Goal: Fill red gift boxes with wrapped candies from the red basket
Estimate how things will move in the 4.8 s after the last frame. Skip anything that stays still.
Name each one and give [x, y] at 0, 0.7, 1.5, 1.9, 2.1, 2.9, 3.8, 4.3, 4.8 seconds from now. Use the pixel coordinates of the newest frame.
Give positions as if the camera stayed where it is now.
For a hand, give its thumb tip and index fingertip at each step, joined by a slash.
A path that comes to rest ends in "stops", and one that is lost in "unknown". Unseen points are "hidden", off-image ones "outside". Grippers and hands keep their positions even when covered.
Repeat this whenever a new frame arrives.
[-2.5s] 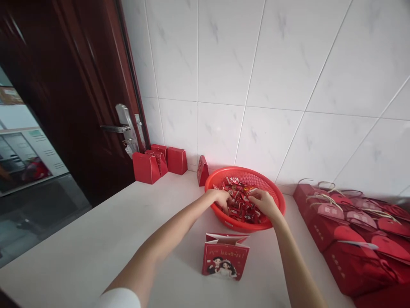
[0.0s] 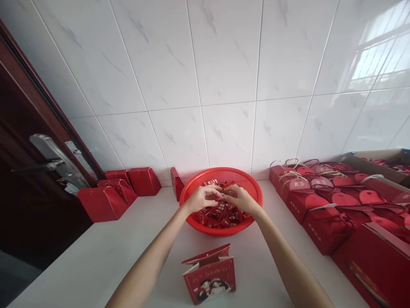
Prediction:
handful of red wrapped candies: [222, 196] [239, 187] [245, 187] [245, 186] [246, 187] [234, 184] [239, 184] [238, 183] [234, 184]
left hand: [220, 205]/[219, 199] [207, 207]/[218, 197] [208, 212]/[216, 201] [209, 215]/[213, 208] [209, 215]/[212, 211] [230, 190]/[230, 188] [208, 211]/[211, 207] [225, 189]/[223, 189] [232, 188]/[231, 185]
right hand: [223, 196]/[223, 194] [238, 183]/[241, 185] [240, 181]/[244, 183] [241, 180]/[245, 183] [244, 180]/[246, 182] [235, 183]/[236, 183] [239, 182]/[240, 179] [236, 182]/[239, 183] [234, 183]/[236, 183]

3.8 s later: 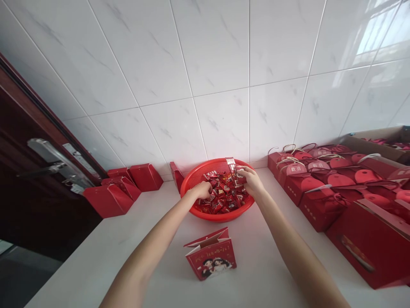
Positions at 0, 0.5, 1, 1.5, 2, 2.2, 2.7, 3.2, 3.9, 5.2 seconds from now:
handful of red wrapped candies: [236, 173] [235, 171] [231, 173] [232, 174] [235, 174] [235, 174] [234, 175] [235, 174] [233, 172] [242, 164]
left hand: [209, 200]/[211, 196] [223, 179]/[221, 178] [229, 177]/[227, 174] [223, 180]/[230, 179] [212, 197]/[223, 194] [210, 201]/[218, 199] [220, 211]/[221, 204] [226, 202]/[233, 195] [219, 169]/[218, 182] [223, 200]/[229, 199]
right hand: [236, 170]/[237, 168] [233, 171]/[236, 172] [231, 172]/[233, 172] [228, 173]/[233, 170] [230, 172]/[235, 169] [230, 172]/[235, 169] [230, 172]/[235, 169] [230, 172]/[236, 169] [229, 170]/[232, 171] [238, 163]/[241, 159]

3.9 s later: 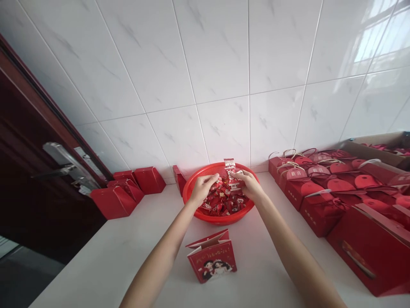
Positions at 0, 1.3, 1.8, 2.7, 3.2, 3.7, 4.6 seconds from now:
handful of red wrapped candies: [233, 175] [241, 168] [240, 167] [228, 179] [221, 191] [211, 208] [209, 213]
dark red candy packet with white emblem: hidden [252, 165] [250, 165] [240, 176] [240, 194] hidden hidden
left hand: [220, 173]/[219, 185] [224, 204]/[230, 203] [220, 192]/[223, 194] [217, 189]/[216, 175] [203, 235]/[203, 240] [201, 238]/[210, 231] [207, 244]/[210, 223]
right hand: [229, 173]/[233, 174] [238, 167]/[241, 163] [237, 167]/[240, 164] [224, 182]/[226, 177] [218, 197]/[218, 191] [213, 220]/[209, 213] [217, 217]/[209, 216]

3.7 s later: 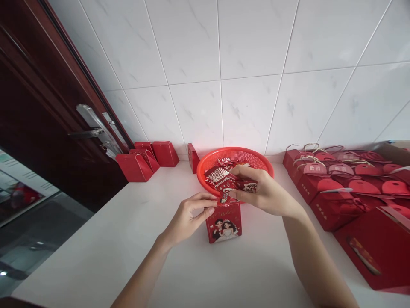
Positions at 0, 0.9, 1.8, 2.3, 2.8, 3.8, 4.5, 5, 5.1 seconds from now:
handful of red wrapped candies: [229, 181] [226, 186] [221, 185] [221, 191] [223, 187] hidden hidden hidden hidden
dark red candy packet with white emblem: hidden hidden hidden [256, 222] [256, 222] [256, 222] [243, 202] [222, 210] [223, 211]
left hand: [214, 208]/[222, 204] [218, 213]/[221, 198] [220, 215]/[223, 196] stops
right hand: [231, 192]/[227, 186] [232, 191]/[225, 188] [221, 196]/[227, 188] [226, 201]/[229, 194] [222, 189]/[228, 197] [260, 229]/[249, 216] [247, 205]/[243, 202] [229, 212]/[222, 217] [230, 211]/[220, 214]

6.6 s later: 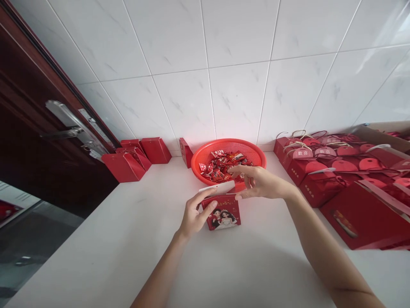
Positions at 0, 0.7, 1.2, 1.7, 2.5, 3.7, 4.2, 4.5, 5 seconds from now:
red gift box with wedding couple picture: [222, 211] [218, 219] [224, 224] [223, 220] [224, 212] [242, 194] [396, 205] outside [340, 216]
left hand: [216, 201]/[216, 190] [208, 198]/[205, 183] [213, 202]/[212, 200] [210, 198]/[209, 189] [207, 197]/[211, 193] [237, 219]/[234, 203] [238, 219]/[238, 210] [241, 221]/[239, 217] [241, 222]/[241, 222]
right hand: [235, 198]/[227, 173] [223, 197]/[227, 198] [223, 191]/[233, 198] [222, 195]/[231, 199] [225, 190]/[232, 196] [251, 171]/[251, 173] outside outside [367, 209]/[356, 208]

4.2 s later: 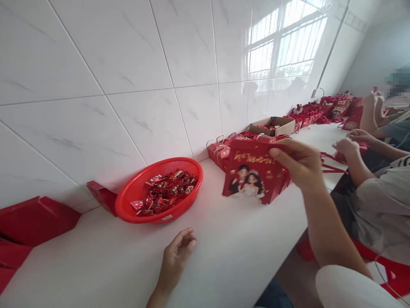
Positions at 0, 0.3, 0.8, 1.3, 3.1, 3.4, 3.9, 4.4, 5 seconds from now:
red gift box with wedding couple picture: [254, 172] [280, 174] [254, 189] [254, 193] stops
red gift box with oval window: [9, 265] [9, 265] [9, 265] [9, 265] outside [44, 298] [159, 268] [171, 266] [177, 268]
left hand: [194, 241]/[193, 232] [197, 241]/[196, 238] [197, 241]/[198, 242] [194, 244]/[197, 243] outside outside [146, 235]/[154, 234] [149, 234]/[156, 236] [130, 204]/[140, 200]
right hand: [271, 149]/[269, 151] [298, 158]/[299, 159] [261, 178]/[260, 179] [255, 191]/[257, 183] unknown

